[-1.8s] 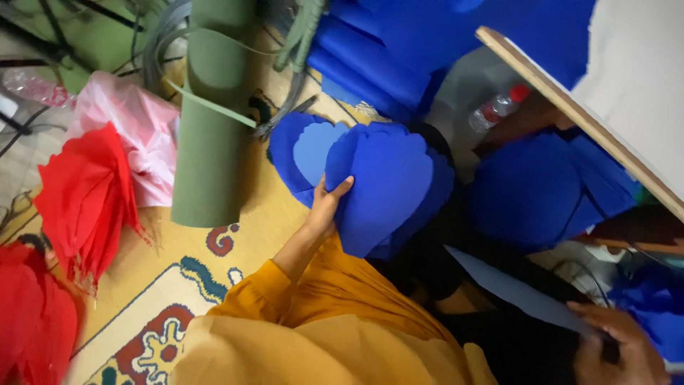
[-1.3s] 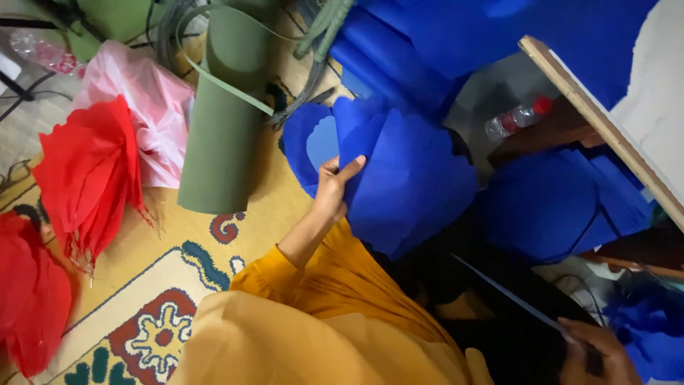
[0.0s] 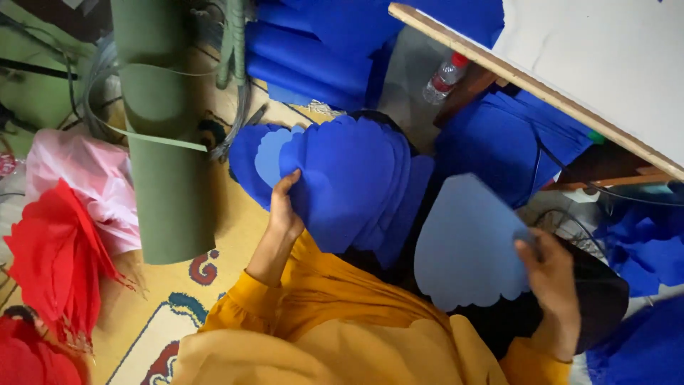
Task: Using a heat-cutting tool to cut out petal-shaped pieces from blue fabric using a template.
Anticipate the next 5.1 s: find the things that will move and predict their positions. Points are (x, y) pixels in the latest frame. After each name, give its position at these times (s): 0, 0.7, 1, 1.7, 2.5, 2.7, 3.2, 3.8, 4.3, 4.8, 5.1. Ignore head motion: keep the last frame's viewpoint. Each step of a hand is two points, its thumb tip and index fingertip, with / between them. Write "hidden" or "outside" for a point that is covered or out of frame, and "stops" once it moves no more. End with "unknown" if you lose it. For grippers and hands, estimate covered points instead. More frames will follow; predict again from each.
light blue scalloped petal template: (470, 244) (521, 266) (521, 266) (521, 266) (521, 266) (521, 266) (521, 266) (521, 266) (521, 266) (521, 266) (545, 264)
stack of dark blue fabric petals: (347, 184) (349, 184) (346, 186) (426, 185) stops
dark blue fabric petal: (417, 195) (425, 199) (483, 224) (459, 233) (385, 205) (385, 205) hidden hidden hidden hidden hidden
long blue fabric sheet: (460, 16) (460, 16) (460, 16) (460, 16) (460, 16) (460, 16) outside outside outside outside outside
left hand: (300, 172)/(302, 170) (308, 160)/(303, 172) (315, 166)/(310, 174) (380, 221)/(364, 189) (347, 165)/(316, 134) (471, 91)/(475, 13) (650, 59)/outside outside (591, 42)/outside (597, 37)/outside (589, 25)/outside
right hand: (520, 244)/(521, 235) (415, 194)/(424, 187) (481, 204)/(497, 200) (492, 232)/(486, 219) (423, 195)/(461, 155) (448, 205)/(474, 173) (510, 231)/(535, 204) outside (656, 151)/(678, 128) (516, 255)/(540, 235) (595, 279)/(578, 259)

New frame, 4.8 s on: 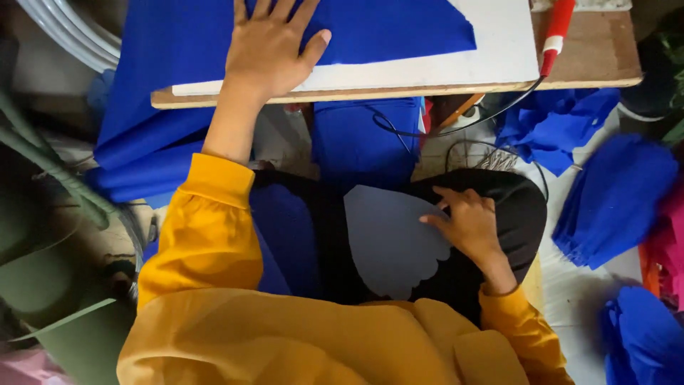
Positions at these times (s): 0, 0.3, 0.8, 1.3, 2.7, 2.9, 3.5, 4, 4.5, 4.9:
light blue scalloped petal template: (393, 241) (409, 241) outside outside outside outside outside outside stops
left hand: (325, 31)/outside (315, 23)/outside (278, 13)/outside (316, 20)/outside (322, 18)/outside (323, 17)/outside (332, 29)/outside (311, 31)/outside (316, 27)/outside (322, 29)/outside
right hand: (424, 217)/(434, 187) (469, 217)/(447, 208) outside outside (350, 19)/outside (340, 24)/outside (368, 14)/outside (388, 15)/outside (393, 12)/outside (394, 10)/outside

